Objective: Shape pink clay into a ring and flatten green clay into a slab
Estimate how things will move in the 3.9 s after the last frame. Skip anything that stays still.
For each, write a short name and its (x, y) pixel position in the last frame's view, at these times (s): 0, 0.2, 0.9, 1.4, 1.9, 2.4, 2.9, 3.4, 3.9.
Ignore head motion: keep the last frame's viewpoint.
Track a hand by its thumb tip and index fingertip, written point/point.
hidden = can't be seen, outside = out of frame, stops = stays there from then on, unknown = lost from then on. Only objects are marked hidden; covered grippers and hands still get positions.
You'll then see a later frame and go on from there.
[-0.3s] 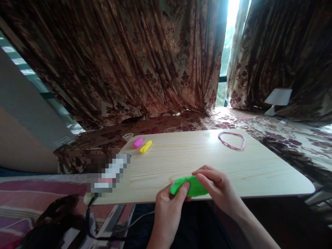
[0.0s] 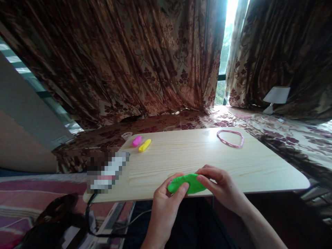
green clay piece: (188, 183) (188, 186) (193, 188) (192, 187) (190, 191) (190, 192) (189, 192) (190, 195) (191, 195)
left hand: (188, 182)/(184, 175) (183, 182)/(183, 179) (188, 186)/(188, 182) (189, 185)/(190, 183) (189, 184)/(187, 178) (184, 179)/(185, 176) (181, 178)/(183, 178) (179, 177)/(183, 179) (183, 176)/(184, 177)
right hand: (199, 177)/(195, 182) (198, 178)/(195, 183) (200, 177)/(198, 178) (197, 180)/(194, 168) (193, 184)/(189, 186) (192, 181)/(187, 181) (189, 177)/(184, 176) (189, 178)/(184, 179) (188, 175)/(185, 181)

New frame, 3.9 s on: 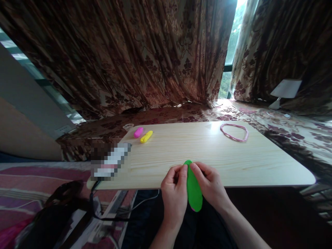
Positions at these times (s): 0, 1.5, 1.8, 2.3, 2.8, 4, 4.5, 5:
green clay piece: (193, 186) (193, 171) (190, 173) (193, 169) (194, 167) (191, 167) (195, 169) (195, 166)
left hand: (186, 168)/(186, 169) (186, 172)/(190, 176) (188, 172)/(192, 179) (191, 175)/(193, 188) (191, 174)/(192, 188) (191, 176)/(195, 173) (196, 178)/(199, 174) (191, 173)/(195, 181)
right hand: (191, 167)/(187, 173) (198, 169)/(193, 166) (194, 171)/(189, 165) (199, 167)/(195, 160) (201, 165)/(197, 160) (197, 173)/(201, 186) (201, 170)/(198, 179) (201, 170)/(196, 178)

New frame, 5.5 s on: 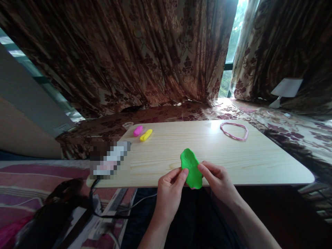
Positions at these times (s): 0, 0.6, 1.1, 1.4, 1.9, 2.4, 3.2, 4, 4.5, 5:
green clay piece: (192, 169) (195, 175) (193, 180) (192, 183) (190, 178) (181, 165) (175, 150) (191, 171) (197, 165) (195, 169)
left hand: (188, 171)/(192, 169) (190, 172)/(192, 166) (189, 170)/(190, 164) (186, 169)/(187, 164) (185, 166)/(187, 163) (178, 150)/(179, 154) (173, 143)/(176, 143) (183, 163)/(184, 158) (190, 167)/(191, 163) (191, 167)/(192, 164)
right hand: (200, 166)/(201, 178) (200, 165)/(199, 176) (197, 166)/(198, 177) (197, 167)/(198, 179) (191, 162)/(187, 167) (183, 151)/(179, 153) (179, 142)/(175, 143) (195, 161)/(192, 159) (203, 162)/(200, 160) (199, 164)/(196, 158)

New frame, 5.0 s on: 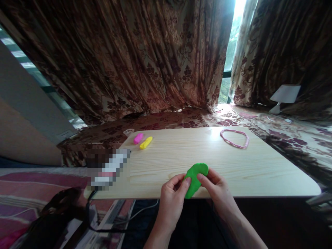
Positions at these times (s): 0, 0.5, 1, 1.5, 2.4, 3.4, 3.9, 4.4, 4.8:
green clay piece: (195, 180) (196, 185) (197, 188) (198, 188) (194, 185) (196, 191) (194, 190) (196, 195) (199, 195)
left hand: (190, 179)/(192, 174) (191, 180)/(193, 175) (192, 182)/(194, 176) (193, 183)/(195, 176) (190, 179)/(191, 174) (196, 183)/(197, 177) (192, 182)/(193, 176) (195, 183)/(196, 181) (194, 182)/(196, 180)
right hand: (198, 175)/(195, 168) (199, 179)/(196, 177) (200, 179)/(197, 177) (199, 180)/(194, 179) (202, 178)/(196, 172) (202, 177)/(197, 178) (201, 175)/(196, 175) (200, 177)/(196, 175) (199, 180)/(195, 179)

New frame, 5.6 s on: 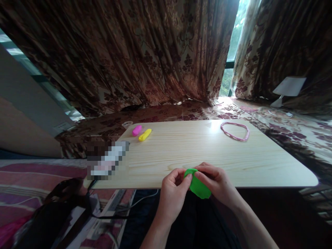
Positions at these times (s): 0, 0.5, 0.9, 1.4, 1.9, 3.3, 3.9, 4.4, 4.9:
green clay piece: (198, 184) (196, 180) (195, 177) (191, 176) (193, 178) (192, 177) (194, 180) (197, 189) (191, 179)
left hand: (193, 175)/(193, 174) (193, 175)/(194, 171) (193, 175)/(194, 174) (193, 174)/(194, 173) (194, 176)/(196, 180) (193, 176)/(194, 171) (192, 178)/(194, 175) (199, 186)/(203, 182) (193, 177)/(194, 172)
right hand: (196, 173)/(189, 172) (197, 172)/(191, 171) (199, 169)/(194, 168) (200, 169)/(194, 171) (201, 167)/(195, 165) (201, 169)/(195, 168) (205, 168)/(202, 175) (199, 169)/(196, 174) (201, 165)/(194, 162)

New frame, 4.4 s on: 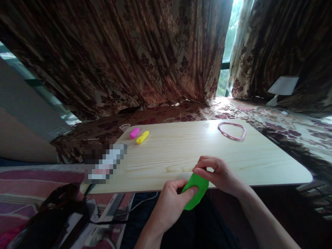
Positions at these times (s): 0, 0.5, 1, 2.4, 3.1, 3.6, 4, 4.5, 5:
green clay piece: (196, 191) (189, 181) (190, 177) (186, 180) (188, 177) (189, 169) (190, 160) stops
left hand: (197, 187)/(201, 184) (191, 179)/(192, 174) (189, 173)/(190, 167) (179, 171)/(181, 171) (182, 173)/(180, 170) (181, 166)/(179, 163) (177, 159)/(179, 152) (184, 161)/(190, 161) (182, 159)/(189, 159)
right hand: (196, 171)/(194, 176) (198, 167)/(192, 164) (198, 168)/(193, 163) (189, 174)/(193, 186) (188, 174)/(189, 181) (192, 169)/(189, 158) (205, 163)/(197, 157) (204, 166)/(193, 166) (202, 162)/(192, 163)

